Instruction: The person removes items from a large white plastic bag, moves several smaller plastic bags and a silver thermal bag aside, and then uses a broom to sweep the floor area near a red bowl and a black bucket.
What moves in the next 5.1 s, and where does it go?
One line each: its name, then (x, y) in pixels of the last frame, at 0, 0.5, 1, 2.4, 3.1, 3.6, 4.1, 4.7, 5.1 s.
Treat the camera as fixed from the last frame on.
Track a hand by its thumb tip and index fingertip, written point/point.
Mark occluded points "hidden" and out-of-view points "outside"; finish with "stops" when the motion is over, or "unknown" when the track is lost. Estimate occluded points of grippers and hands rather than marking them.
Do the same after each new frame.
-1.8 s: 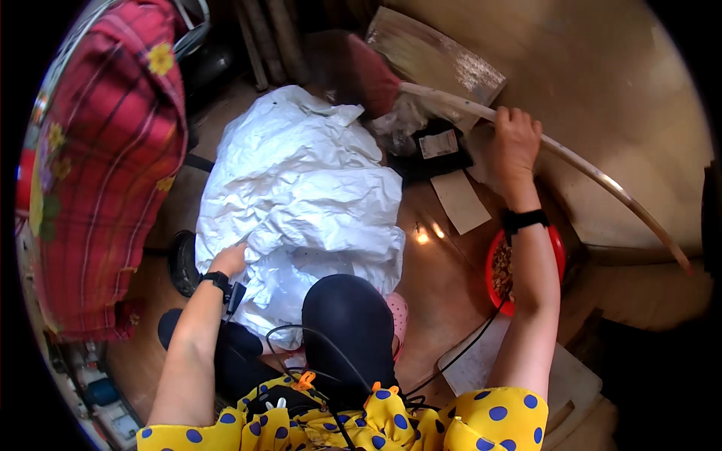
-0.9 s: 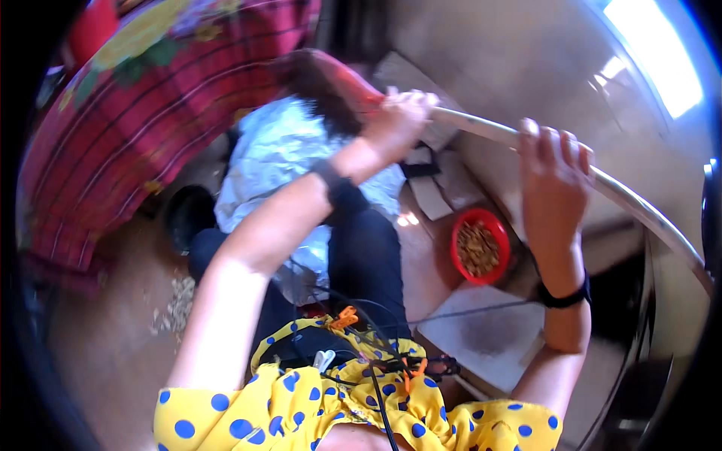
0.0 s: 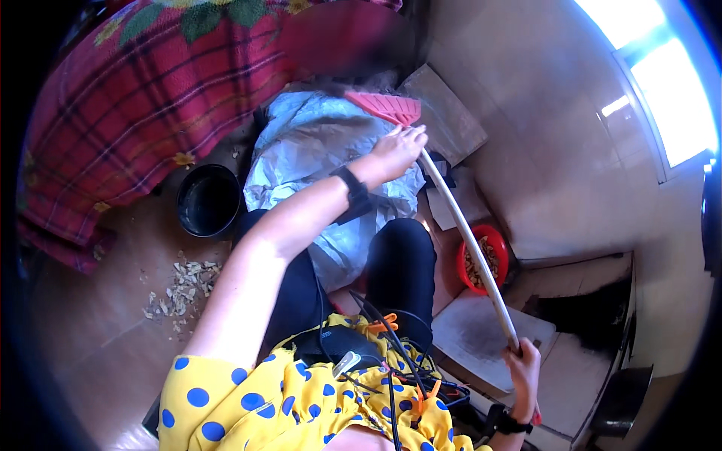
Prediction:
red broom with long handle: (453, 207) (433, 117) (420, 128) (453, 167) (441, 164) (462, 213) (493, 160) (485, 211) (499, 200)
large white sack: (322, 169) (331, 174) (334, 175) (336, 175) (338, 175) (340, 176) (334, 175) (340, 178) (341, 179)
left hand: (416, 149)/(424, 135) (318, 181)/(312, 171) (314, 186)/(309, 182) (317, 192)/(312, 186) (310, 197)/(307, 188) (328, 194)/(322, 187) (326, 197)/(321, 186) (326, 197)/(320, 188) (335, 198)/(330, 189)
right hand: (505, 349)/(512, 351) (447, 167)/(450, 176) (424, 165)/(425, 165) (485, 292)/(492, 272) (473, 226)/(477, 209) (519, 319)/(521, 298) (532, 259)/(539, 239) (529, 316)/(534, 293) (535, 334)/(544, 310)

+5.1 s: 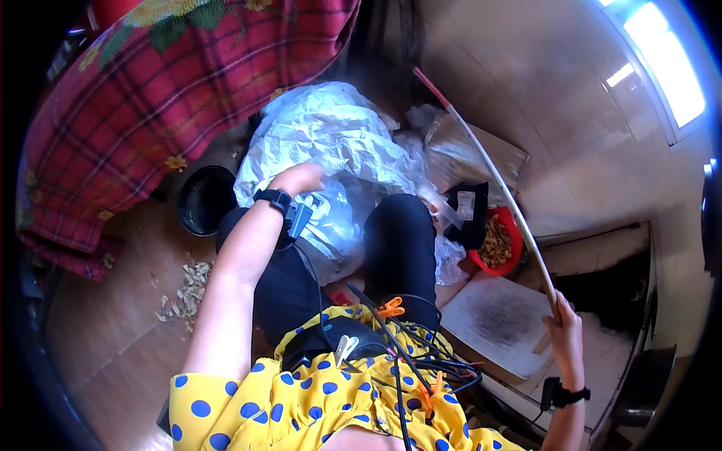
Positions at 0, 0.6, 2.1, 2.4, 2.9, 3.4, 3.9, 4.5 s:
red broom with long handle: (492, 169) (452, 134) (459, 130) (448, 132) (383, 143) (226, 217) (155, 260) (183, 261)
large white sack: (324, 167) (325, 162) (328, 163) (310, 171) (294, 183) stops
left hand: (321, 186)/(316, 178) (308, 192)/(302, 183) (309, 188)/(305, 182) (329, 177)/(327, 175) (361, 186)/(354, 181) (247, 205)/(243, 205) (116, 294)/(112, 296) (171, 284)/(164, 281)
right hand: (546, 317)/(555, 290) (484, 204)/(489, 191) (480, 269)/(481, 269) (497, 280)/(504, 276) (546, 250)/(551, 237) (482, 178)/(477, 155) (241, 208)/(205, 175) (460, 174)/(450, 168)

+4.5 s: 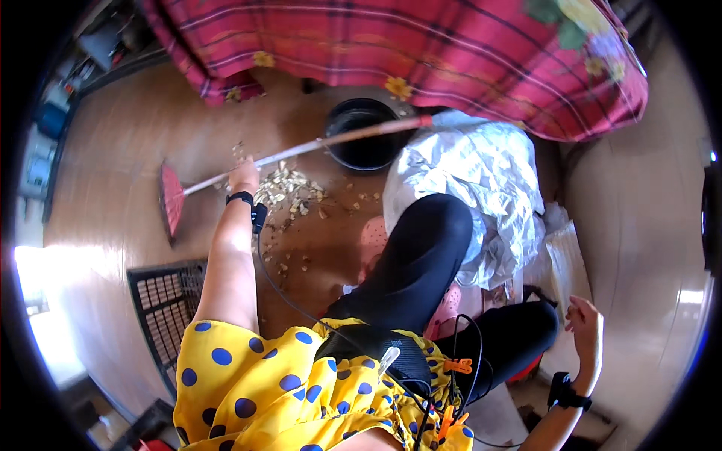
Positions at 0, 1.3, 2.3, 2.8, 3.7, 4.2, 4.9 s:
red broom with long handle: (282, 156) (336, 137) stops
large white sack: (468, 186) (503, 205) (511, 207) (549, 214) (546, 216) (527, 217) (529, 216)
large crumpled clear plastic bag: (531, 238) (531, 238) (568, 253) (501, 213) hidden hidden hidden
clear pouch with orange print: (529, 295) (529, 295) (529, 295) (529, 295) (529, 295) (507, 287) (517, 290)
left hand: (254, 166)/(248, 158) (433, 188)/(448, 149) (481, 144)/(470, 139) (529, 190)/(526, 183) (502, 189)/(500, 187) (485, 180)/(481, 180) (495, 174)/(493, 173)
right hand: (573, 306)/(570, 296) (526, 235)/(538, 241) (561, 271)/(575, 260) (496, 219)/(504, 208) (490, 186)/(491, 176) (501, 290)/(528, 292) (515, 295)/(511, 295)

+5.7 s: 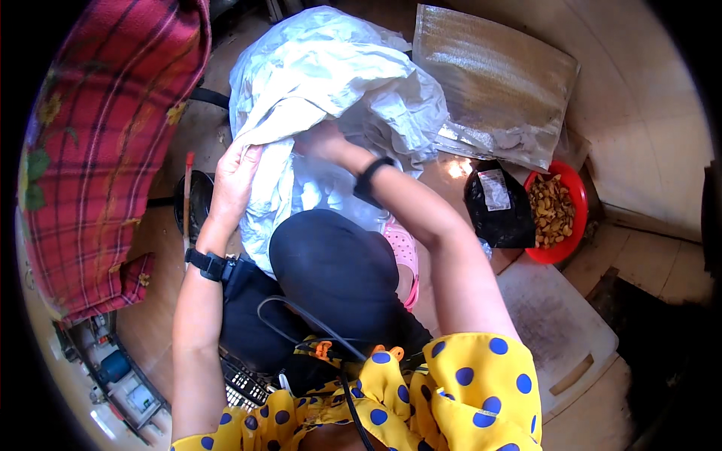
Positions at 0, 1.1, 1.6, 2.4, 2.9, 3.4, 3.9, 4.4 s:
large white sack: (329, 118) (338, 118) (328, 131) (339, 134) (333, 127) (330, 130) (304, 114) (304, 114)
silver thermal bag: (494, 88) (494, 88) (497, 106) (504, 194) (501, 195) (505, 216) (513, 238) (436, 440)
black plastic mailer with label: (499, 205) (501, 153) (488, 164) (438, 288) (450, 272) (566, 270) (596, 323) (578, 352)
small crumpled clear plastic bag: (462, 272) (462, 272) (462, 272) (431, 283) (445, 251) (564, 252) (624, 319) (627, 372)
left hand: (254, 140)/(263, 126) (256, 131)/(265, 123) (246, 132)/(251, 124) (256, 128)/(264, 121) (254, 131)/(260, 123) (264, 128)/(228, 88) (384, 143)/(396, 100) (492, 177)/(478, 167)
right hand: (299, 131)/(300, 112) (508, 142)/(522, 129) (495, 148)/(503, 146) (429, 291)/(439, 250) (459, 249)/(466, 237) (564, 234)/(569, 219) (618, 255)/(623, 235) (635, 261)/(633, 233)

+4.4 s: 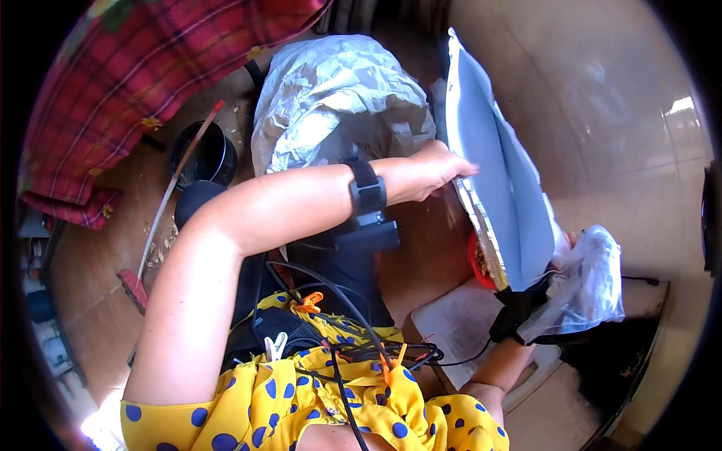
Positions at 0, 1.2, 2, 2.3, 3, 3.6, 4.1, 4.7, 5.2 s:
large white sack: (342, 113) (342, 113) (342, 113) (342, 113) (330, 112) (346, 103) (349, 117) (346, 129) (339, 126)
silver thermal bag: (499, 175) (511, 126) (507, 179) (526, 159) (404, 177) (373, 185) (351, 191) (372, 164) (372, 164)
black plastic mailer with label: (536, 316) (510, 261) (534, 278) (485, 260) (446, 223) hidden hidden hidden hidden
small crumpled clear plastic bag: (584, 282) (519, 223) (540, 246) (499, 223) (415, 196) hidden hidden hidden hidden
left hand: (474, 167)/(463, 168) (497, 234)/(521, 187) (501, 139)/(490, 122) (506, 154)/(501, 173) (307, 109)/(301, 98) (335, 151)/(346, 133) (342, 144)/(346, 134) (317, 147)/(328, 137) (317, 157)/(321, 142)
right hand: (574, 255)/(572, 240) (517, 209)/(511, 195) (507, 204)/(501, 195) (499, 201)/(494, 194) (443, 205)/(443, 184) (351, 90)/(357, 80) (352, 132)/(350, 121) (440, 110)/(443, 98) (423, 117)/(420, 107)

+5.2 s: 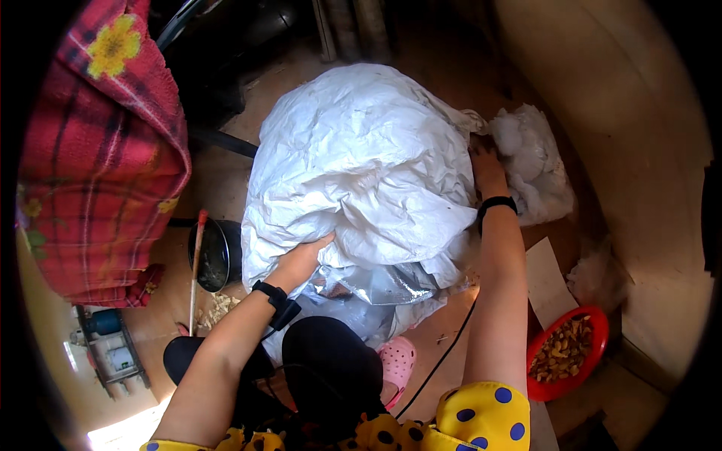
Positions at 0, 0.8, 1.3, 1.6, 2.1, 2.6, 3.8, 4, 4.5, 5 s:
large white sack: (359, 197) (354, 190) (357, 190) (355, 191) (357, 198) (371, 228) (351, 362) (389, 310) (397, 230) (389, 210)
small white plastic bag: (532, 163) (532, 163) (537, 158) (539, 157) (510, 207) (511, 232) hidden hidden hidden hidden
left hand: (325, 256)/(331, 232) (304, 258)/(314, 234) (307, 257)/(322, 232) (312, 257)/(320, 230) (304, 254)/(319, 228) (320, 252)/(326, 226) (313, 275)/(340, 244) (334, 235)/(353, 205) (383, 235)/(394, 214) (364, 233)/(371, 212)
right hand: (477, 164)/(471, 147) (473, 133)/(470, 119) (531, 153)/(544, 137) (535, 152)/(557, 129) (513, 224)/(545, 201) (505, 250)/(536, 247) (285, 260)/(277, 222) (344, 219)/(345, 199) (528, 287)/(551, 275) (570, 250)/(593, 251)

